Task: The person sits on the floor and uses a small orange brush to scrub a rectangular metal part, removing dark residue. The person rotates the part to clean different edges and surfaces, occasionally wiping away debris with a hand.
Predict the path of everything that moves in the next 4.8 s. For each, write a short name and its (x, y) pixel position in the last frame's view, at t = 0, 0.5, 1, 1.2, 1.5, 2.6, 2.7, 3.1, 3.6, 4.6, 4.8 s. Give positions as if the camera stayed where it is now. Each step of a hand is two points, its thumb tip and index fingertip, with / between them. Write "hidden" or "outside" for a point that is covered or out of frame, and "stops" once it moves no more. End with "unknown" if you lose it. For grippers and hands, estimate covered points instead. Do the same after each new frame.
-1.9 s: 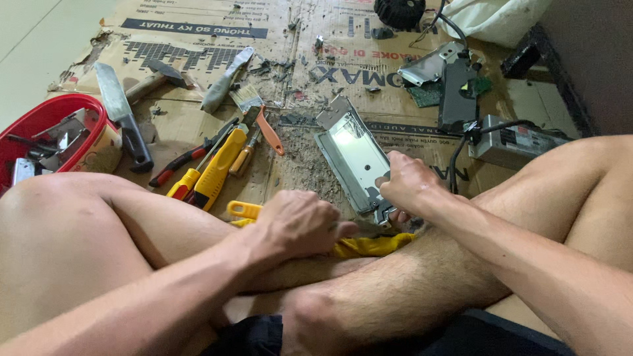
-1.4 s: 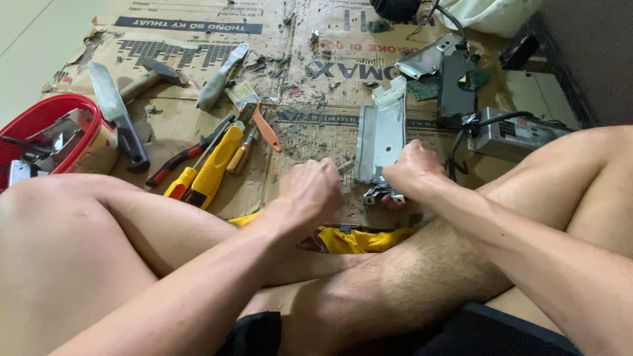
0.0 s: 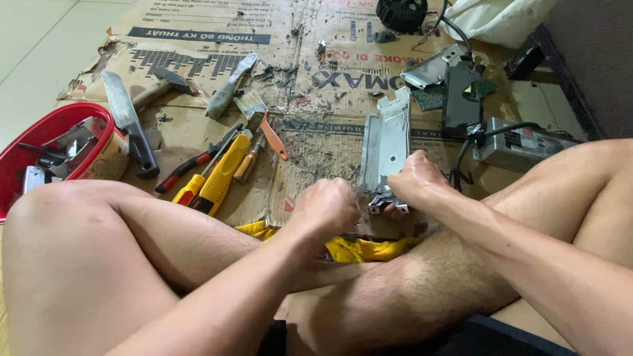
scraper with yellow-orange handle: hidden (320, 268) (320, 264) (320, 262) (295, 223) (290, 226) (290, 226) (319, 255) (301, 244) (266, 221) (260, 213)
left hand: (349, 211)/(346, 220) (371, 210)/(365, 225) (376, 219)/(371, 226) (369, 211)/(368, 223) (356, 206)/(350, 213) (363, 216)/(354, 218) (358, 210)/(354, 217) (367, 214)/(363, 229) (378, 215)/(369, 224) (333, 193)/(331, 207) (323, 191)/(323, 202)
right hand: (397, 185)/(418, 166) (401, 187)/(413, 176) (400, 186)/(412, 174) (402, 186)/(415, 173) (397, 186)/(412, 170) (396, 180)/(412, 168) (396, 182)/(411, 165) (401, 181)/(415, 164) (398, 183)/(412, 166) (397, 179)/(412, 158) (402, 176)/(406, 160)

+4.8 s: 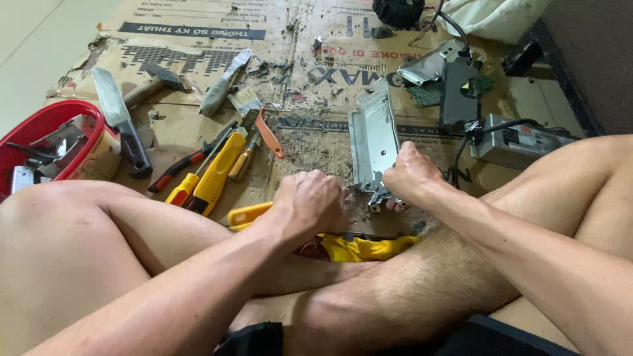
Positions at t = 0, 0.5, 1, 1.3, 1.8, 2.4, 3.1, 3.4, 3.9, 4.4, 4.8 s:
rectangular metal housing: (374, 141) (368, 143) (362, 143) (361, 143) (361, 143) (363, 143) (355, 145) stops
scraper with yellow-orange handle: (257, 212) (255, 208) (251, 212) (255, 203) (258, 197) (253, 217) (245, 213) (247, 215) (251, 218) (255, 217) (259, 221)
left hand: (320, 189)/(321, 200) (341, 188)/(320, 209) (344, 188)/(324, 207) (344, 194)/(323, 209) (343, 193)/(325, 214) (343, 190)/(325, 208) (338, 196)/(317, 206) (336, 195)/(318, 209) (335, 204)/(322, 210) (342, 199)/(324, 216) (351, 198)/(329, 216)
right hand: (400, 173)/(404, 157) (392, 176)/(399, 167) (393, 173)/(397, 157) (391, 172)/(393, 157) (393, 171)/(396, 155) (389, 171)/(396, 155) (382, 172)/(387, 154) stops

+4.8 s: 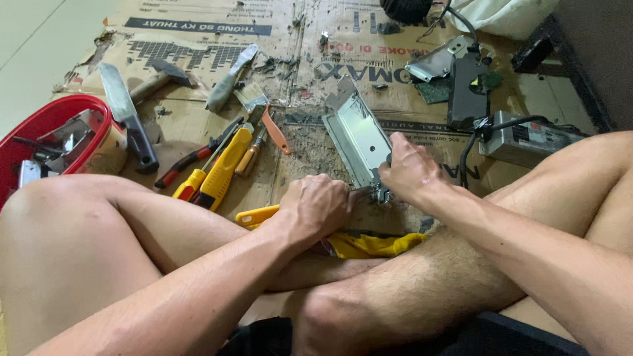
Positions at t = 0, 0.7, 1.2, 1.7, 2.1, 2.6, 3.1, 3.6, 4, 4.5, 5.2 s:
rectangular metal housing: (358, 138) (365, 138) (389, 139) (382, 138) (383, 136) (376, 134) (351, 138) (347, 141) (347, 140) (344, 141) (339, 144)
scraper with yellow-orange handle: (263, 215) (261, 213) (282, 218) (294, 240) (283, 242) (296, 261) (269, 161) (292, 136) (286, 143) (289, 150) (277, 179)
left hand: (356, 192)/(333, 210) (345, 192)/(329, 207) (349, 189)/(346, 196) (355, 208)/(348, 216) (344, 194)/(342, 206) (360, 210)/(352, 216) (340, 188)/(342, 188) (357, 181)/(355, 181) (360, 177)/(359, 176) (359, 182)/(363, 178) (349, 197)/(356, 190)
right hand: (389, 170)/(393, 148) (396, 170)/(400, 148) (399, 182)/(407, 180) (392, 172)/(394, 174) (391, 176)/(399, 174) (387, 172)/(400, 163) (393, 165)/(392, 143) (387, 165)/(375, 139) (388, 163)/(374, 134) (387, 164)/(377, 134) (386, 162)/(379, 140)

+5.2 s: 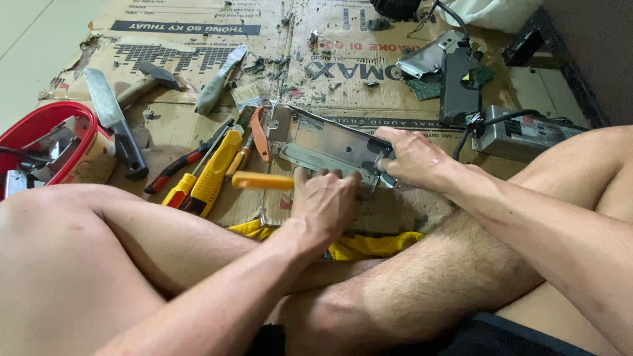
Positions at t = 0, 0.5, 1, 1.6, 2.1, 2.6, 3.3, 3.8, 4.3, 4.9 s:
rectangular metal housing: (332, 144) (332, 144) (334, 145) (336, 136) (341, 132) stops
scraper with yellow-orange handle: (270, 182) (269, 191) (280, 175) (294, 150) (276, 158) (281, 191) (289, 126) (289, 132) stops
left hand: (344, 198)/(351, 191) (342, 196)/(351, 186) (347, 198)/(359, 193) (357, 191)/(352, 194) (352, 180)/(344, 190) (356, 189)/(353, 200) (349, 166)/(342, 177) (344, 174)/(342, 185) (347, 177)/(347, 183) (349, 172)/(348, 182)
right hand: (380, 162)/(372, 139) (379, 159)/(373, 142) (381, 160)/(375, 144) (388, 167)/(385, 159) (388, 165)/(387, 156) (386, 163)/(385, 155) (392, 169)/(385, 159) (390, 169)/(383, 157) (397, 173)/(383, 159) (392, 170)/(383, 158)

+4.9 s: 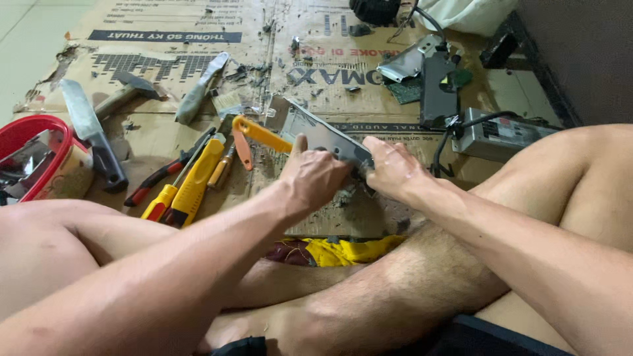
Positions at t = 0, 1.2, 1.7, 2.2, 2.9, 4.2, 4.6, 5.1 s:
scraper with yellow-orange handle: (268, 137) (267, 138) (268, 140) (270, 138) (277, 122) (263, 153) (260, 151) (257, 150)
left hand: (332, 176)/(331, 186) (328, 174)/(329, 186) (334, 180)/(330, 192) (339, 181)/(338, 187) (329, 180)/(325, 189) (331, 193)/(328, 202) (333, 184)/(323, 197) (340, 171)/(329, 178)

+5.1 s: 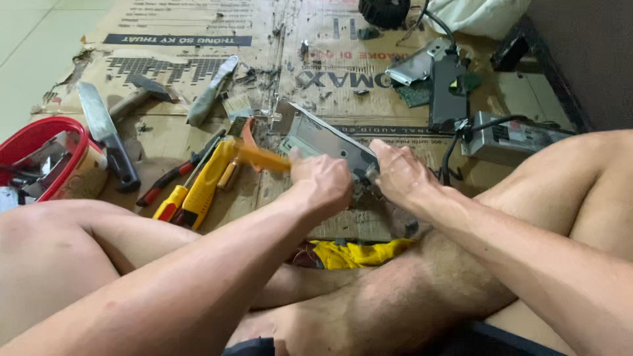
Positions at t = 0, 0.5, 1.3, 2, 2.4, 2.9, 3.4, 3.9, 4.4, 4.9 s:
rectangular metal housing: (325, 143) (324, 145) (325, 151) (324, 151) (324, 150) (325, 150) (324, 147) (326, 153) (336, 148) (355, 145)
scraper with yellow-orange handle: (265, 159) (276, 134) (275, 162) (255, 205) (272, 169) (250, 184) (269, 185) (245, 190) (188, 206) (195, 197)
left hand: (346, 180)/(336, 186) (345, 189)/(331, 192) (336, 198)/(328, 203) (333, 204)/(327, 210) (345, 195)/(337, 204) (328, 185)/(327, 194) (343, 196)/(342, 206) (321, 191)/(319, 200) (268, 175)/(262, 184) (265, 169)/(259, 164)
right hand: (379, 186)/(376, 169) (381, 190)/(373, 171) (380, 183)/(371, 166) (371, 177)/(372, 170) (373, 181)/(369, 173) (375, 171)/(371, 165) (371, 175)/(371, 169) (373, 174)/(372, 166) (376, 169)/(377, 168) (381, 179)/(384, 177)

